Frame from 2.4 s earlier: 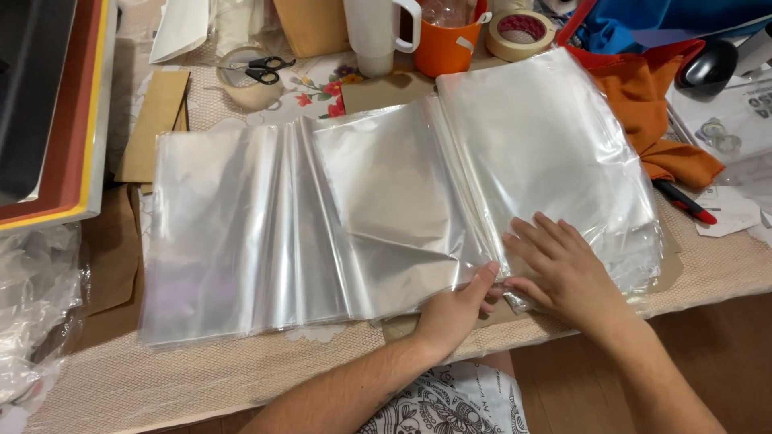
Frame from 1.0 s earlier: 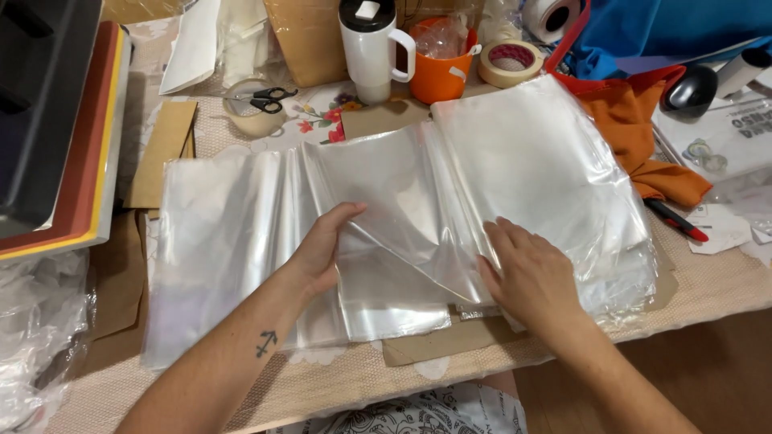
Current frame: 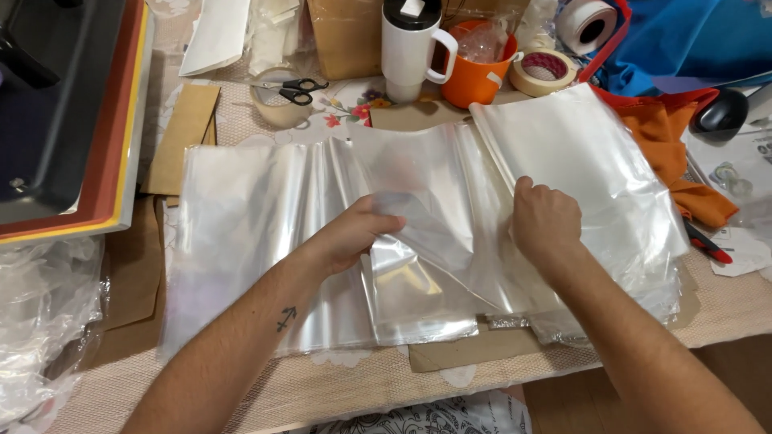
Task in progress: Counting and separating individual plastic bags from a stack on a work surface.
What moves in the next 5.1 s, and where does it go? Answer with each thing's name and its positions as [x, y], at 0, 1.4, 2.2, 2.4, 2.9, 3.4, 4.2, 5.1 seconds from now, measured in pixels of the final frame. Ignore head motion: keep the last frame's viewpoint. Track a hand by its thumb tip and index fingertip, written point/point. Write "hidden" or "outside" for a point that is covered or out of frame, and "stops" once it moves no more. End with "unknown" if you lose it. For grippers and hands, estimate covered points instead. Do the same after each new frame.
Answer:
bundle of clear plastic bags: [422, 217] [407, 214] [405, 213] [407, 210] [406, 208] [411, 213] stops
thick stack of clear plastic bags: [579, 199] [561, 198] stops
left hand: [401, 223]/[403, 207] [388, 244]/[375, 226] [379, 240]/[391, 217] [376, 237]/[388, 212] [378, 240]/[391, 213] [349, 182]/[388, 211] [383, 233]/[367, 200] [385, 251]/[387, 216]
right hand: [528, 216]/[533, 207] [581, 325]/[591, 242] [596, 258]/[655, 234] [580, 261]/[619, 240] [601, 249]/[656, 245] [397, 279]/[378, 254] [477, 306]/[464, 283] [500, 271]/[509, 246]

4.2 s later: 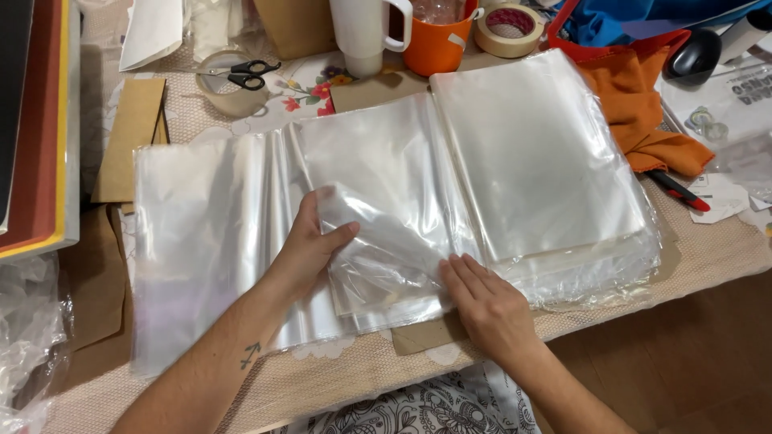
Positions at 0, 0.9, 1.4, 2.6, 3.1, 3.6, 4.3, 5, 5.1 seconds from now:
bundle of clear plastic bags: [376, 203] [380, 202] [377, 200] [376, 200] [374, 201] [379, 203] [379, 204] [381, 197] [398, 186]
thick stack of clear plastic bags: [537, 166] [537, 166] [537, 166] [537, 166] [537, 166] [537, 166] [533, 172] [518, 184] [558, 191]
left hand: [354, 222]/[336, 189] [358, 241]/[358, 204] [361, 254]/[352, 202] [360, 252]/[356, 201] [359, 253]/[356, 202] [363, 255]/[355, 202] [361, 252]/[353, 201] [362, 227]/[362, 157] [376, 208]/[388, 133]
right hand: [459, 286]/[444, 265] [476, 249]/[484, 223] [511, 264]/[485, 220] [581, 218]/[555, 220] [551, 233]/[557, 208] [486, 252]/[500, 225] [522, 247]/[507, 219] [496, 269]/[484, 245] [489, 271]/[476, 239]

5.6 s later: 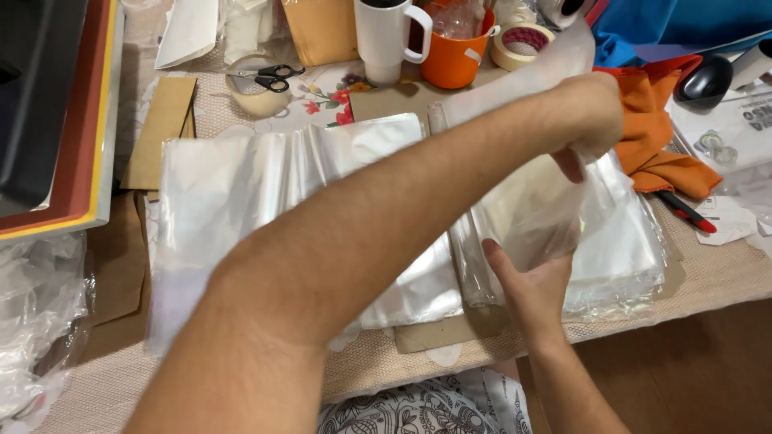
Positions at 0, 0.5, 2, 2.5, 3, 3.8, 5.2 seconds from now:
bundle of clear plastic bags: [531, 193] [471, 180] [385, 162] hidden hidden [305, 237] [286, 236]
thick stack of clear plastic bags: [579, 211] [579, 211] [568, 189] [584, 198] [553, 184] stops
left hand: [590, 153]/[593, 188] [468, 154]/[499, 84] [363, 130]/[395, 38] unknown
right hand: [488, 240]/[568, 202] [468, 277]/[473, 242] [517, 179]/[520, 140] [536, 179]/[530, 194] [430, 200]/[368, 223] [434, 203]/[439, 185] [415, 212]/[403, 193]

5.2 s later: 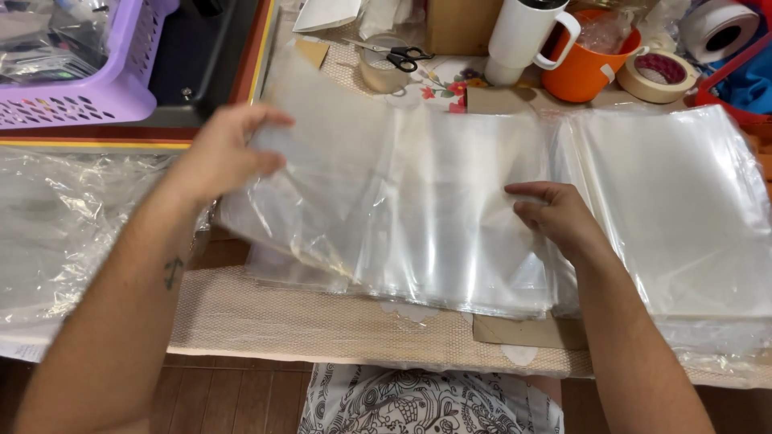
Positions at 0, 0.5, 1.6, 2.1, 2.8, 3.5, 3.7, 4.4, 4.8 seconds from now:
bundle of clear plastic bags: [398, 203] [454, 209] [411, 208] [397, 209] [477, 210] [488, 213] [492, 210] [484, 209] [484, 212]
single clear plastic bag: hidden hidden hidden hidden hidden [490, 210] [488, 205] [459, 195] [329, 194]
left hand: [282, 167]/[296, 121] [426, 100]/[464, 87] [213, 222]/[274, 206] [332, 256]/[302, 238] [440, 301]/[471, 271] [471, 278]/[477, 268] [457, 256]/[454, 250] [397, 229]/[403, 226] [290, 271]/[293, 285]
right hand: [518, 210]/[508, 190] [528, 213]/[525, 185] [518, 220]/[516, 193] [503, 229]/[512, 183] [540, 186]/[516, 195] [537, 195]/[528, 202] [536, 195]/[530, 205] [505, 217]/[515, 213] [511, 216]/[519, 216]

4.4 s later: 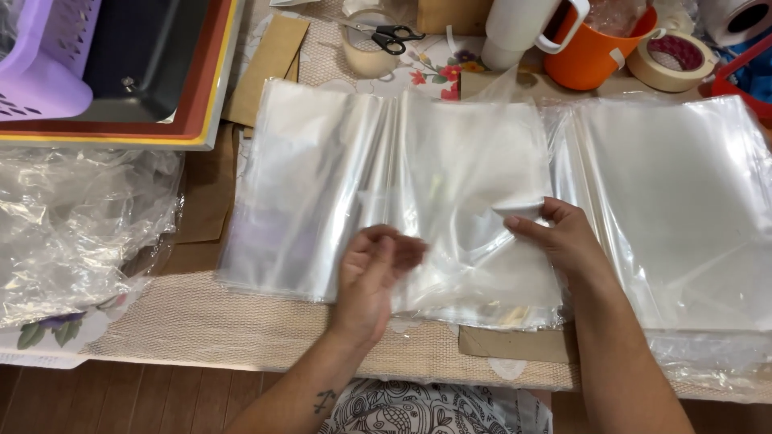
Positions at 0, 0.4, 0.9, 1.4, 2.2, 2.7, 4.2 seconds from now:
single clear plastic bag: [452, 199] [313, 193] [316, 195] [316, 195] hidden hidden hidden
single clear plastic bag: hidden hidden hidden [476, 210] [371, 190] [322, 199] [319, 199]
left hand: [383, 238]/[390, 234] [270, 279]/[273, 294] [460, 246]/[456, 197] [463, 234]/[469, 212] [333, 210]/[312, 208] [268, 252]/[247, 243] [307, 272]/[322, 226]
right hand: [502, 222]/[513, 216] [509, 221]/[518, 220] [508, 221]/[519, 213] [512, 219]/[520, 213] [510, 213]/[519, 214] [518, 213]/[523, 215] [519, 214]/[520, 214]

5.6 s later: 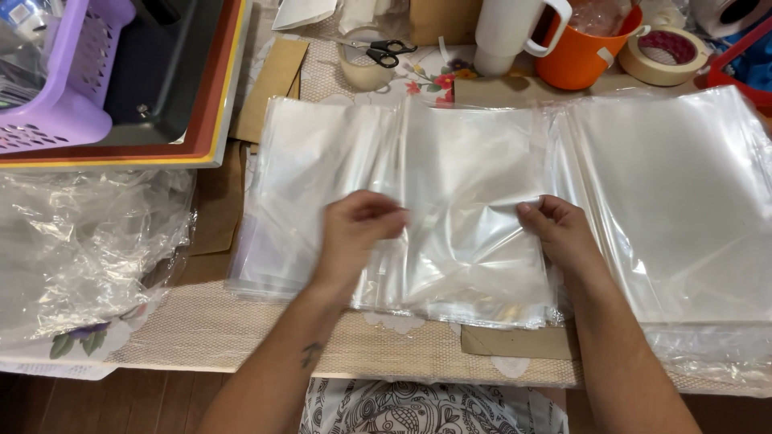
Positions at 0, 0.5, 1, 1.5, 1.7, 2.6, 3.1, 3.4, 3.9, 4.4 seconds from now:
single clear plastic bag: [428, 207] [318, 207] [317, 203] [317, 203] [317, 203] hidden hidden hidden hidden hidden
single clear plastic bag: hidden hidden hidden [470, 212] [458, 209] [320, 203] [320, 203] hidden hidden hidden
single clear plastic bag: hidden hidden hidden hidden hidden hidden [455, 210] [322, 204] stops
left hand: [407, 219]/[395, 205] [269, 274]/[235, 259] [479, 283]/[484, 266] [463, 274]/[454, 259] [434, 234]/[425, 233] [428, 289]/[420, 270] [431, 238]/[428, 236] [273, 266]/[274, 271] [468, 308]/[486, 292] [484, 278]/[476, 268]
right hand: [523, 208]/[522, 215] [518, 208]/[519, 218] [520, 209]/[521, 219] [533, 197]/[522, 212] [527, 202]/[524, 212] [513, 210]/[522, 216] [527, 204]/[521, 219] [528, 199]/[530, 224] [529, 200]/[526, 220] [550, 186]/[523, 213]

